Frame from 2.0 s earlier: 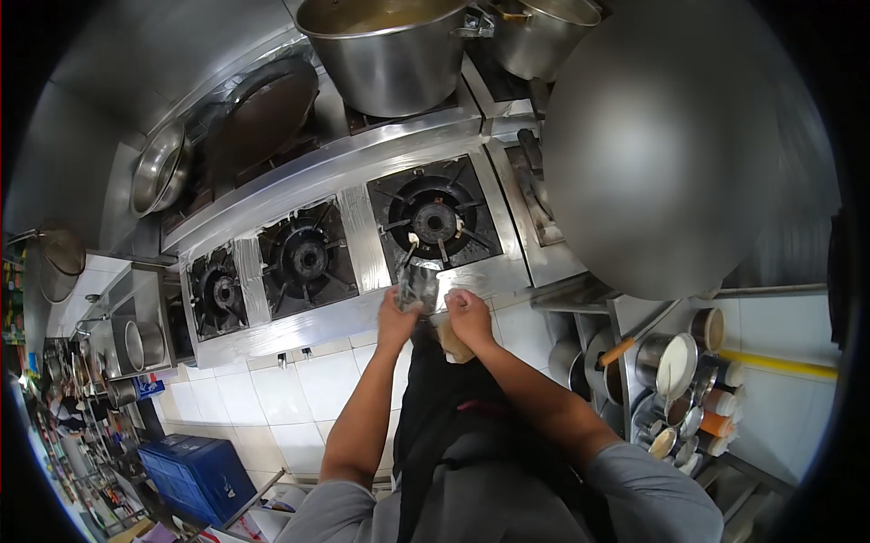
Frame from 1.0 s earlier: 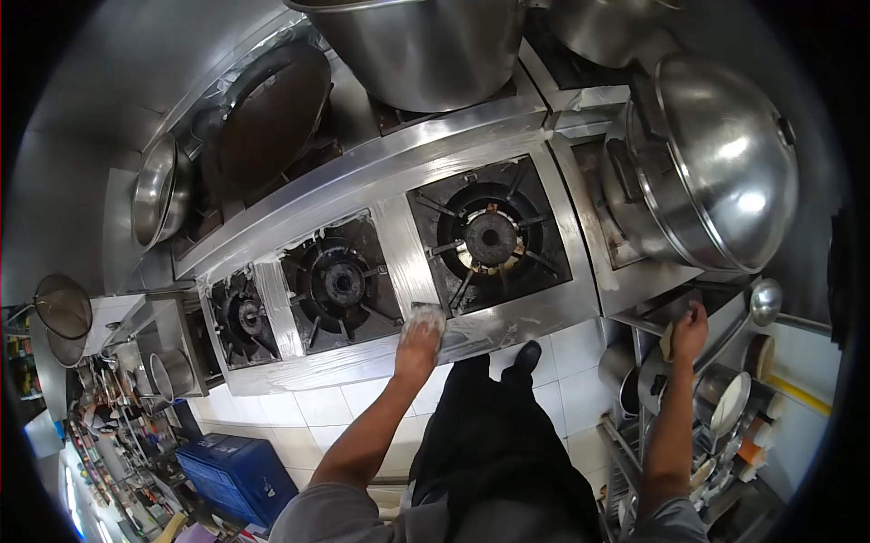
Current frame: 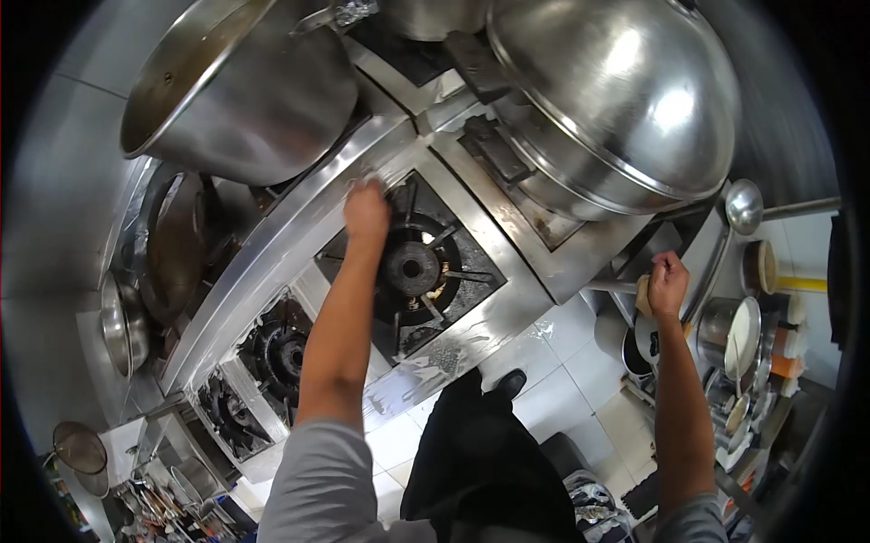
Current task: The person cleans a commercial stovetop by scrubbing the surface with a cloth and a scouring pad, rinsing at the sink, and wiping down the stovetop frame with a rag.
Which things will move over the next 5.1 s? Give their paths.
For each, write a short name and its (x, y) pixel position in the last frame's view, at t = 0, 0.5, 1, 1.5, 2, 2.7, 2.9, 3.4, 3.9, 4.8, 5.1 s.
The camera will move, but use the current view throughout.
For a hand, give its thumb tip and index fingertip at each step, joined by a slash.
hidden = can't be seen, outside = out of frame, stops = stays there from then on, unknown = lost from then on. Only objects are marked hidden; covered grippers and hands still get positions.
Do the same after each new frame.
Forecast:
soapy gray scouring pad: (366, 186) (419, 185) (471, 186) (444, 162) (514, 214) (521, 234) (538, 248) (606, 233) (573, 247) (596, 237) (592, 237)
left hand: (376, 200)/(374, 192) (458, 165)/(461, 162) (462, 201)/(472, 182) (449, 179)/(453, 166) (502, 229)/(519, 212) (507, 252)/(525, 234) (530, 273)/(548, 253) (599, 261)/(609, 243) (572, 267)/(576, 253) (589, 263)/(595, 254) (586, 265)/(591, 253)

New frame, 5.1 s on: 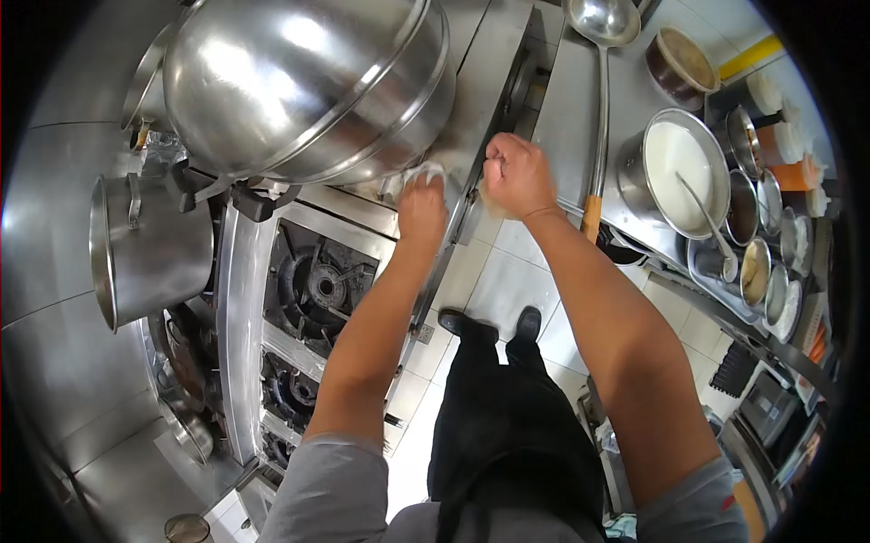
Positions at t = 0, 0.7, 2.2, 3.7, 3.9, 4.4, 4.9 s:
soapy gray scouring pad: (426, 175) (431, 204) (378, 230) (399, 211) (398, 205) (424, 165) (335, 217)
left hand: (438, 204)/(435, 190) (444, 240)/(446, 210) (388, 254)/(393, 230) (415, 238)/(417, 210) (415, 234)/(412, 204) (438, 190)/(436, 170) (353, 241)/(349, 214)

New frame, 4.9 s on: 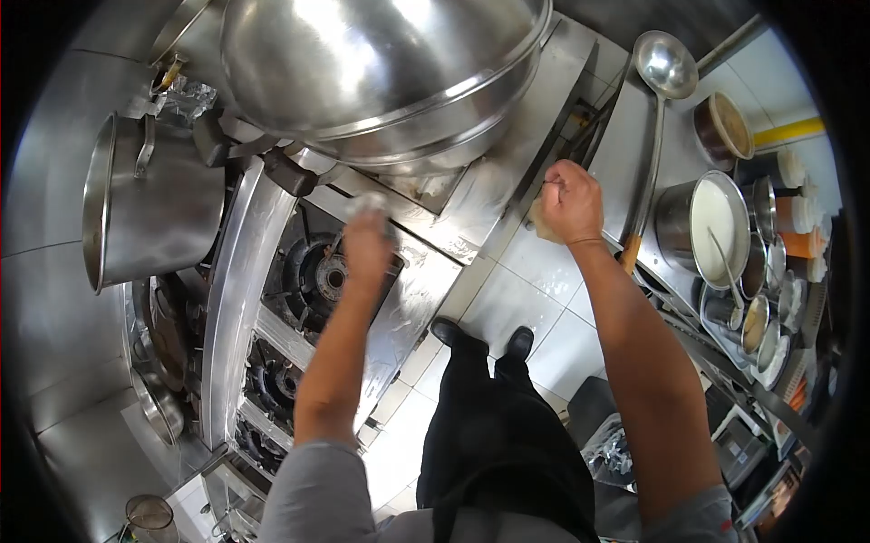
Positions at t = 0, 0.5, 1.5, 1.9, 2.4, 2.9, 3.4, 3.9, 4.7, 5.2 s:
soapy gray scouring pad: (368, 208) (414, 218) (353, 198) (324, 190) (310, 172) (336, 181) (300, 169) (383, 198) (369, 197) (419, 216)
left hand: (383, 236)/(385, 207) (419, 249)/(427, 221) (360, 215)/(366, 201) (335, 207)/(339, 201) (328, 187)/(331, 183) (339, 192)/(344, 187) (311, 178)/(314, 175) (390, 215)/(395, 210) (369, 217)/(376, 203) (421, 246)/(428, 223)

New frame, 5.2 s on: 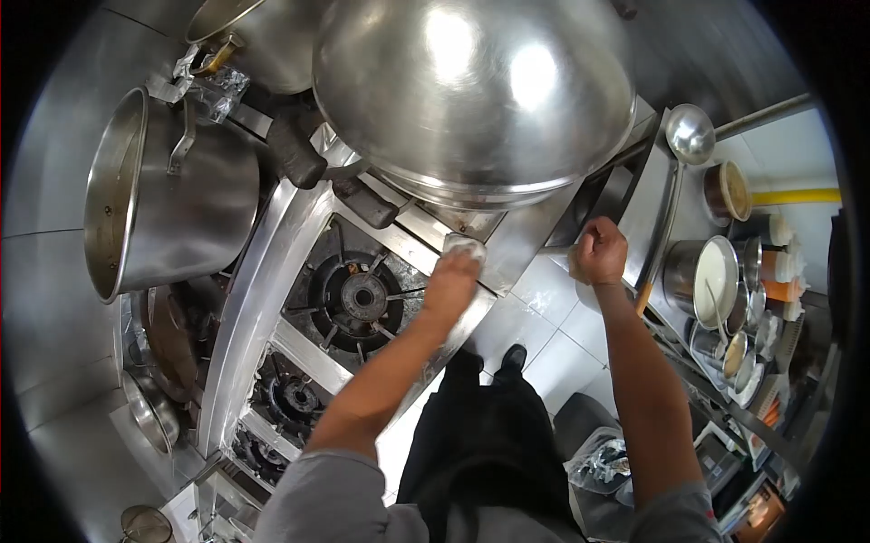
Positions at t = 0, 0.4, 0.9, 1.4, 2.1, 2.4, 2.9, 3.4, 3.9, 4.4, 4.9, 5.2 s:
soapy gray scouring pad: (464, 248) (451, 255) (356, 212) (334, 191) (312, 224) (287, 247) (295, 213) (298, 193) (302, 189) (314, 222) (298, 180) (293, 184)
left hand: (464, 276)/(472, 256) (455, 278)/(464, 264) (372, 221)/(367, 214) (354, 199)/(353, 196) (321, 250)/(323, 224) (296, 279)/(300, 250) (301, 242)/(306, 224) (306, 227)/(313, 207) (314, 222)/(316, 205) (321, 246)/(323, 223) (303, 199)/(302, 173) (303, 197)/(304, 181)

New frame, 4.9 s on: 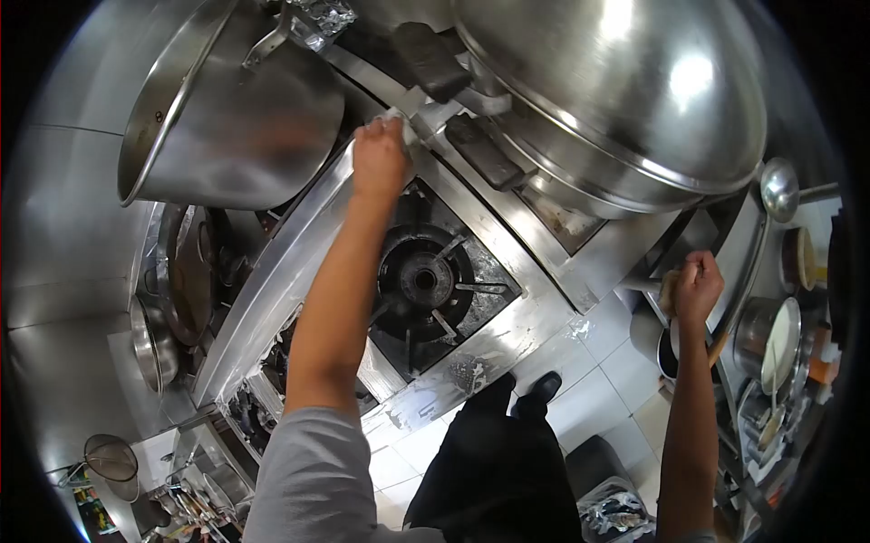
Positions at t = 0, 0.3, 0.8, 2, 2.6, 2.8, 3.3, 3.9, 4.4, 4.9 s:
soapy gray scouring pad: (391, 125) (384, 128) (364, 140) (377, 122) (372, 132) (366, 145) (379, 131) (341, 174) (315, 204) (358, 146)
left hand: (392, 147)/(399, 117) (392, 146)/(397, 128) (378, 164)/(379, 145) (399, 142)/(397, 128) (394, 151)/(391, 137) (383, 162)/(382, 151) (397, 147)/(395, 136) (358, 197)/(352, 173) (335, 222)/(326, 195) (381, 152)/(381, 147)

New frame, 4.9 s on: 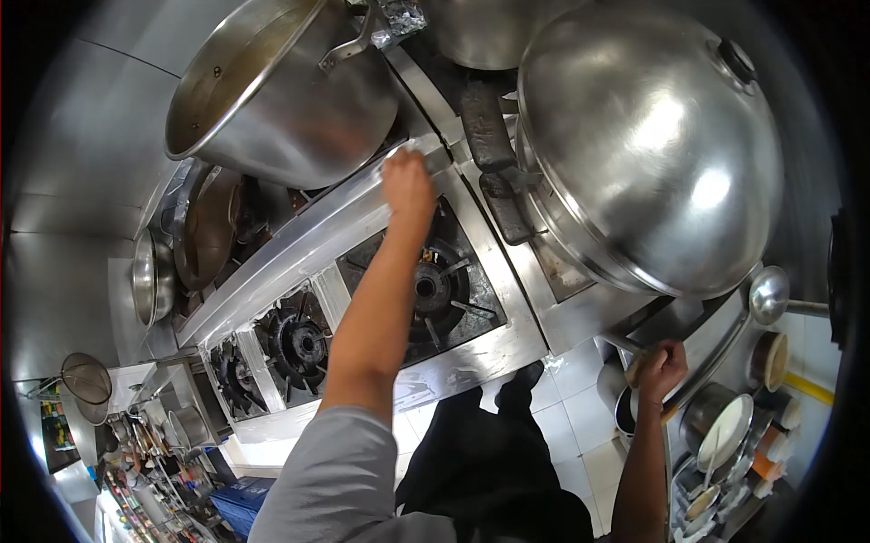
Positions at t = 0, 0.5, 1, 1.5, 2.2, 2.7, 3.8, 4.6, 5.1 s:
soapy gray scouring pad: (400, 157) (409, 166) (435, 171) (410, 197) (450, 195) (501, 271) (425, 375) (369, 399) (360, 381)
tan sponge cloth: (635, 369) (635, 368) (634, 366) (634, 365) (637, 365) (636, 366) (634, 370) (541, 452) outside
left hand: (419, 170)/(420, 164) (422, 187)/(423, 175) (435, 197)/(441, 185) (415, 216)/(419, 202) (449, 222)/(462, 206) (513, 290)/(512, 276) (441, 398)/(439, 373) (386, 416)/(381, 401) (369, 400)/(372, 387)
right hand: (665, 351)/(662, 347) (665, 352)/(661, 348) (666, 351)/(663, 346) (666, 348)/(663, 343) (667, 348)/(665, 343) (666, 350)/(663, 346) (664, 348)/(662, 345) (556, 431)/(553, 430) (532, 541)/(530, 540)

